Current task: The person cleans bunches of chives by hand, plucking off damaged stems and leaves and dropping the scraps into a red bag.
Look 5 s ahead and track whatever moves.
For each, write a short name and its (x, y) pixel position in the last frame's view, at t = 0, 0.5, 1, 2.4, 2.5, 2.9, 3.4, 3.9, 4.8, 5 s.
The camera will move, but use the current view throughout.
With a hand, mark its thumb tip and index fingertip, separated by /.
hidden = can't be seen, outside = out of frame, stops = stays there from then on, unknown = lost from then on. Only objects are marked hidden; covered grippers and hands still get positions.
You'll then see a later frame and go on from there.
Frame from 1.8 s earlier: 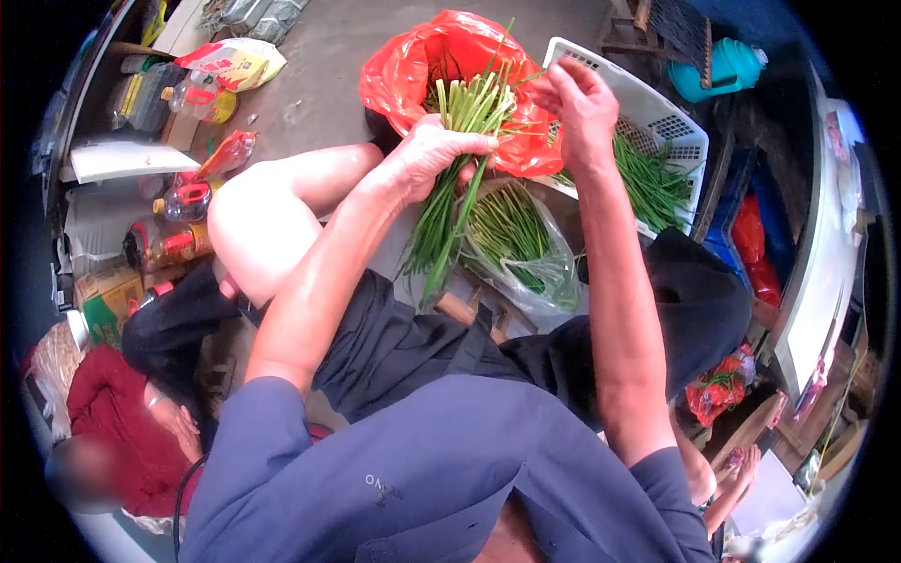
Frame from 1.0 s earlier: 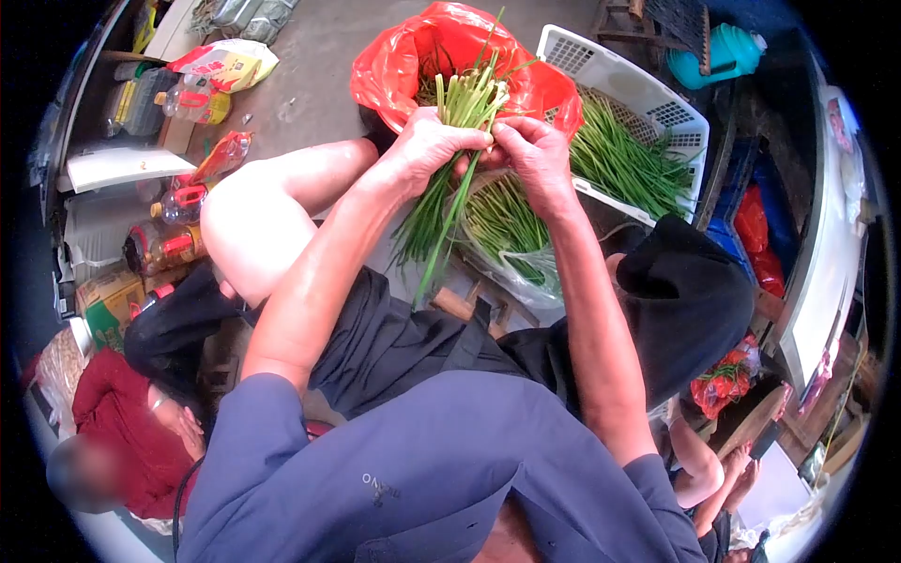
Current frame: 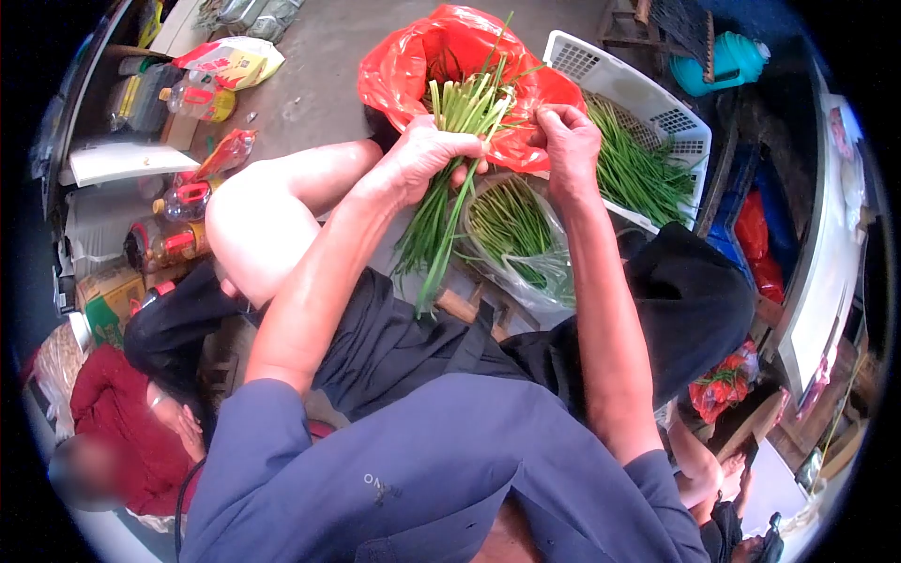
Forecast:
bunch of green chives: (450, 155) (452, 155) (455, 156) (453, 153) (454, 154) (457, 156) (456, 157) (455, 155) (422, 115) (413, 112)
left hand: (483, 146)/(483, 147) (483, 139)/(490, 138) (488, 141)/(495, 145) (488, 137)/(491, 138) (488, 137)/(493, 134) (490, 141)/(496, 141) (492, 142)/(495, 144) (488, 139)/(495, 143) (450, 82)/(447, 84) (437, 77)/(441, 76)
right hand: (539, 109)/(535, 111) (497, 122)/(487, 130) (502, 127)/(491, 138) (518, 102)/(508, 119) (503, 114)/(494, 126) (499, 124)/(490, 135) (507, 120)/(494, 137) (522, 132)/(514, 135) (504, 209)/(511, 202) (502, 209)/(507, 201)

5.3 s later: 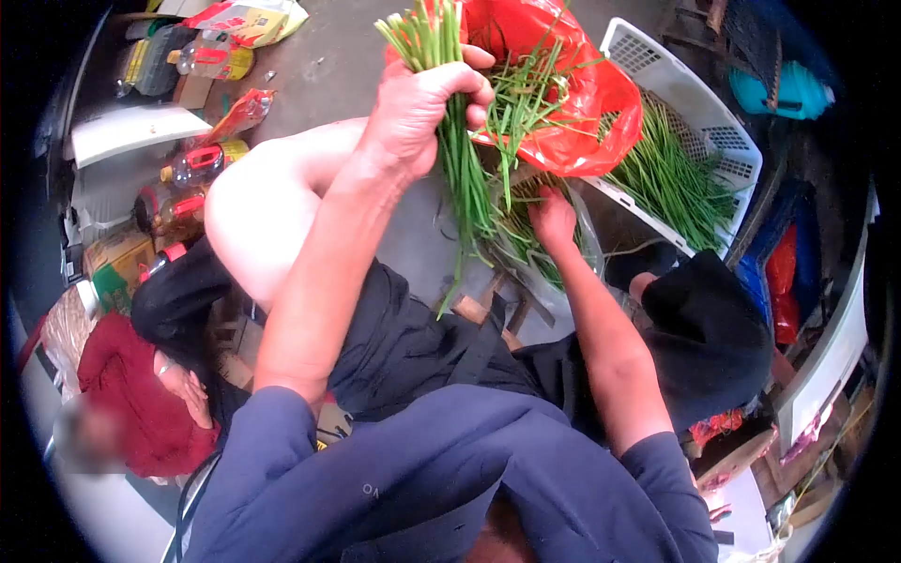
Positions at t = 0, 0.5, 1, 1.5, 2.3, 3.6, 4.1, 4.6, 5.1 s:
bunch of green chives: (450, 110) (472, 126) (506, 193) (512, 192) (490, 177) (491, 166) (494, 169) (494, 167) (490, 163)
single chive stalk: hidden (538, 219) (551, 235) (554, 216) (518, 206) (501, 227) hidden hidden hidden
left hand: (479, 78)/(486, 64) (514, 99)/(518, 92) (564, 201)/(567, 188) (573, 198)/(581, 180) (546, 174)/(547, 160) (538, 147)/(547, 149) (538, 154)/(547, 159) (544, 152)/(549, 145) (529, 148)/(536, 153)
right hand: (534, 205)/(541, 199) (547, 195)/(551, 190) (598, 183)/(592, 172) (598, 162)/(588, 152) (563, 155)/(558, 156) (552, 121)/(536, 125) (556, 129)/(544, 138) (562, 127)/(552, 132) (597, 108)/(583, 112)

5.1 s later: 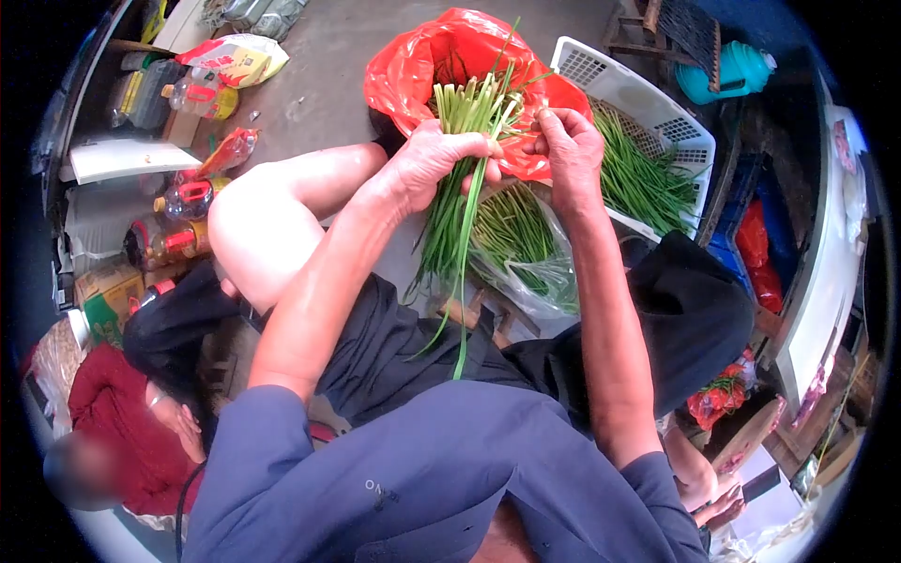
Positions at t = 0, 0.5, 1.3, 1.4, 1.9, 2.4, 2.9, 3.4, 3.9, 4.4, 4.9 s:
bunch of green chives: (459, 160) (459, 161) (459, 158) (459, 158) (464, 159) (451, 142) (449, 131) (449, 138) (480, 187) stops
single chive stalk: hidden hidden hidden hidden hidden hidden hidden (529, 228) (525, 222) (499, 220) (487, 221)
left hand: (491, 143)/(497, 149) (496, 145)/(498, 143) (486, 138)/(498, 147) (487, 139)/(498, 149) (493, 139)/(501, 145) (474, 105)/(483, 115) (481, 109)/(485, 107) (492, 117)/(486, 118) (534, 186)/(536, 177) (534, 184)/(535, 172) (527, 182)/(528, 174)
right hand: (545, 108)/(535, 115) (507, 124)/(501, 132) (535, 99)/(525, 104) (520, 98)/(513, 107) (508, 111)/(500, 122) (522, 213)/(524, 220) (510, 202)/(516, 197) (526, 203)/(527, 207) (568, 162)/(556, 162) (567, 149)/(549, 154) (550, 150)/(534, 165)

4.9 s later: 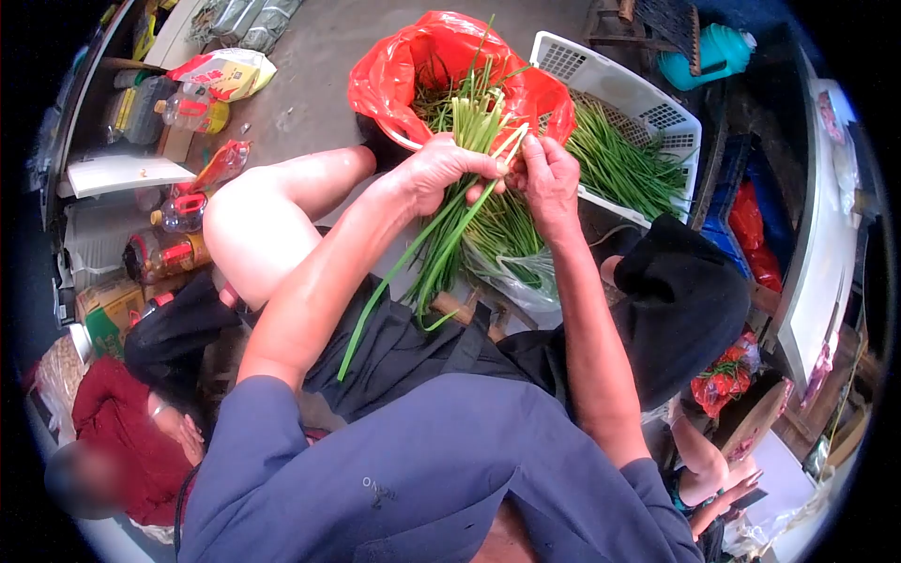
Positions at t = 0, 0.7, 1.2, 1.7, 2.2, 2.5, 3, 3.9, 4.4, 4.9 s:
bunch of green chives: (462, 175) (459, 172) (434, 140) (410, 121) (423, 127) (437, 160) (464, 193) (458, 182) stops
single chive stalk: hidden hidden hidden hidden hidden (506, 222) (503, 215) (499, 200) (501, 197) (493, 202)
left hand: (506, 169)/(506, 162) (504, 165)/(505, 160) (453, 111)/(467, 112) (440, 92)/(447, 95) (462, 104)/(460, 107) (481, 140)/(478, 135) (513, 193)/(517, 179) (498, 174)/(498, 170) stops
right hand: (528, 138)/(514, 154) (524, 133)/(512, 145) (516, 176)/(513, 177) (504, 201)/(510, 200) (510, 193)/(512, 194) (516, 185)/(510, 181) (542, 156)/(529, 159) (510, 168)/(504, 175) (509, 169)/(504, 176) (520, 156)/(509, 160)

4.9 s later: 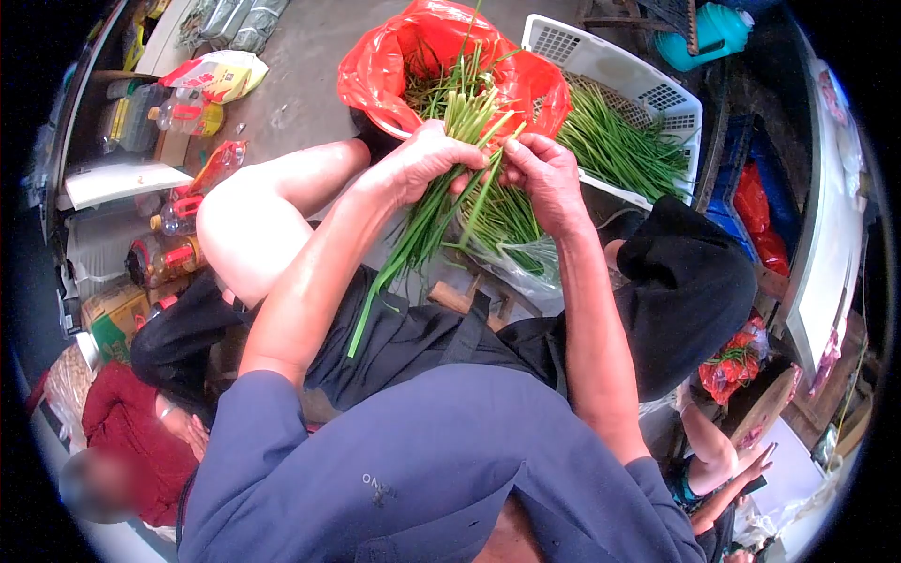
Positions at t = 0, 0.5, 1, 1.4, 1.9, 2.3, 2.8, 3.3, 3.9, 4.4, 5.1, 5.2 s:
bunch of green chives: (446, 169) (449, 169) (449, 166) (451, 169) (450, 170) (452, 168) (453, 170) (451, 167) (454, 169) (434, 132) (402, 99) (397, 94)
single chive stalk: (484, 189) (490, 188) (483, 181) (492, 191) (488, 187) (485, 188) (472, 200) (472, 197) (465, 200) hidden hidden hidden
left hand: (487, 159)/(492, 153) (492, 160)/(493, 154) (490, 155)/(490, 152) (493, 161)/(496, 155) (491, 159)/(493, 156) (493, 155)/(493, 154) (494, 163)/(495, 156) (490, 155)/(497, 156) (496, 153)/(503, 160) (463, 113)/(463, 110) (429, 67)/(429, 73) (420, 57)/(420, 64)
right hand: (511, 140)/(500, 145) (511, 141)/(500, 159) (524, 131)/(513, 138) (510, 136)/(501, 155) (519, 135)/(504, 148) (504, 135)/(497, 147) (506, 134)/(495, 154) (527, 128)/(510, 139) (522, 130)/(507, 149) (510, 196)/(506, 198) (495, 194)/(502, 192) (499, 193)/(506, 192)

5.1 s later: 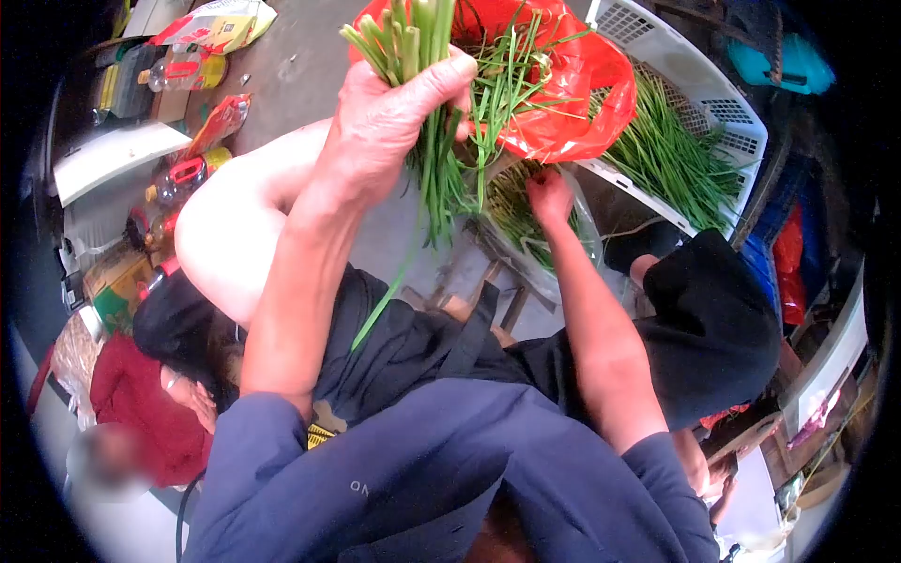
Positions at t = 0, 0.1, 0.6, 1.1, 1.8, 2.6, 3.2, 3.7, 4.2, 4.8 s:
bunch of green chives: (428, 110) (421, 103) (432, 162) (491, 218) (488, 215) (493, 201) (485, 203) (484, 199) (448, 150) (408, 120)
single chive stalk: hidden hidden (537, 234) (531, 242) (514, 243) (495, 238) (481, 250) (480, 246) hidden hidden
left hand: (474, 66)/(472, 70) (461, 51)/(460, 57) (494, 124)/(488, 119) (552, 226)/(558, 199) (556, 220)/(555, 198) (545, 199)/(547, 195) (544, 203)/(547, 187) (535, 201)/(544, 185) (496, 118)/(497, 122) (458, 80)/(452, 83)
right hand: (528, 180)/(535, 179) (532, 181)/(540, 180) (548, 202)/(548, 192) (593, 182)/(585, 175) (566, 167)/(555, 183) (618, 160)/(587, 161) (561, 165)/(551, 178) (582, 157)/(563, 169) (537, 188)/(537, 186) (501, 219)/(504, 211)

